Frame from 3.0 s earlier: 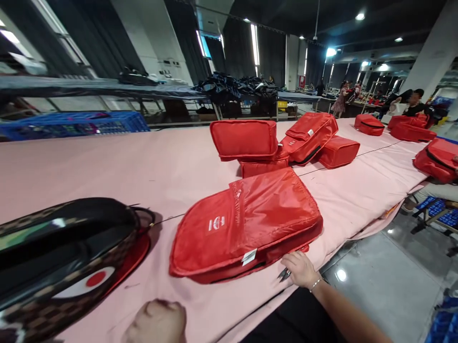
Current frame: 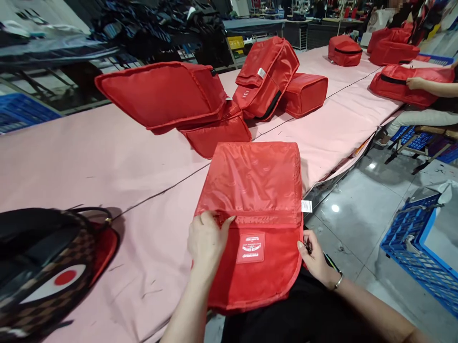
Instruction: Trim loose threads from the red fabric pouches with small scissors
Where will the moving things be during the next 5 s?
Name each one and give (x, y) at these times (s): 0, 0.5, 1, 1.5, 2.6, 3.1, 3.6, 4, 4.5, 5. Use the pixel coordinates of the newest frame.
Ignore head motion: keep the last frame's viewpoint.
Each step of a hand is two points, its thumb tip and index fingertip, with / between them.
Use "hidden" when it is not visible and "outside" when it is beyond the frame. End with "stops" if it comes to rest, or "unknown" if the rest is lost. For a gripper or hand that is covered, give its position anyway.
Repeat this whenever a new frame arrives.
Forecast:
red fabric pouch: (250, 224) (250, 221) (250, 222) (249, 222) (249, 225) (249, 215) (244, 216) (244, 223) (251, 213) (248, 213)
small black thread scissors: (308, 247) (309, 245) (309, 247) (309, 246) (306, 249) (305, 248) (303, 242) (307, 241) (315, 222) (281, 228)
left hand: (231, 216)/(216, 215) (195, 217)/(189, 220) (210, 231)/(215, 219) (214, 232)/(219, 217) (247, 209)/(247, 208) unknown
right hand: (299, 245)/(299, 242) (300, 245)/(300, 242) (300, 245)/(300, 243) (300, 245)/(300, 243) (298, 248)/(295, 245) (297, 247)/(294, 244) (296, 243)/(293, 241) (300, 236)/(299, 239) (310, 221)/(309, 221) (281, 236)/(281, 224)

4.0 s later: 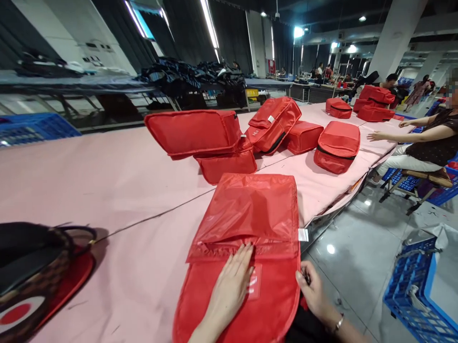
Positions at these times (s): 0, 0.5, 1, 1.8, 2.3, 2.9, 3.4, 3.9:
red fabric pouch: (243, 252) (251, 241) stops
small black thread scissors: (306, 276) (315, 254) (282, 258) (257, 259) (250, 262) (263, 251) (258, 254) (256, 254)
left hand: (248, 268)/(250, 247) (234, 273)/(234, 267) unknown
right hand: (299, 271)/(298, 274) (310, 253)/(308, 254) (281, 267)/(282, 254) (262, 264)/(264, 262) (263, 264)/(259, 264) (268, 256)/(270, 253) (265, 257)/(266, 257) (262, 257)/(263, 255)

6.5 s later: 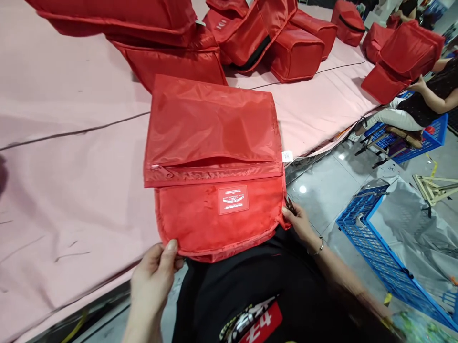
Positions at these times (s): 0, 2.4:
red fabric pouch: (217, 170) (142, 197)
left hand: (178, 239)/(177, 256) (127, 284)/(135, 267)

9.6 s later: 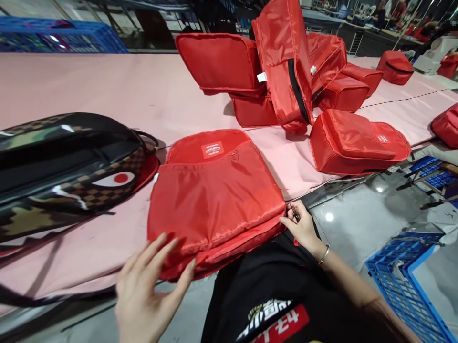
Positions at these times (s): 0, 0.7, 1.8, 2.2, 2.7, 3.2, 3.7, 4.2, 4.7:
red fabric pouch: (213, 202) (218, 195) (206, 186) stops
small black thread scissors: (293, 212) (272, 219) (260, 223) (251, 224) stops
right hand: (281, 218)/(286, 211) (270, 219)/(264, 217) (254, 229)/(254, 231) (248, 224)/(251, 233) (246, 224)/(249, 233) (248, 224)/(250, 229) stops

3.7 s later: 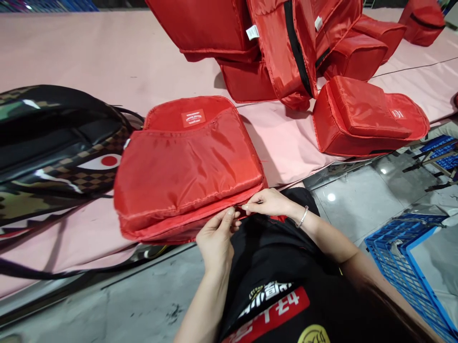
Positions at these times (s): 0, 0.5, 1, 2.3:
red fabric pouch: (189, 169) (188, 168) (188, 168) (191, 155)
small black thread scissors: (243, 208) (240, 208) (242, 211) (269, 150)
left hand: (234, 210)/(231, 209) (234, 211)/(232, 214) (238, 215)/(234, 217) (166, 164)/(160, 164)
right hand: (242, 209)/(247, 215) (241, 209)/(249, 215) (241, 212)/(247, 216) (252, 152)/(250, 156)

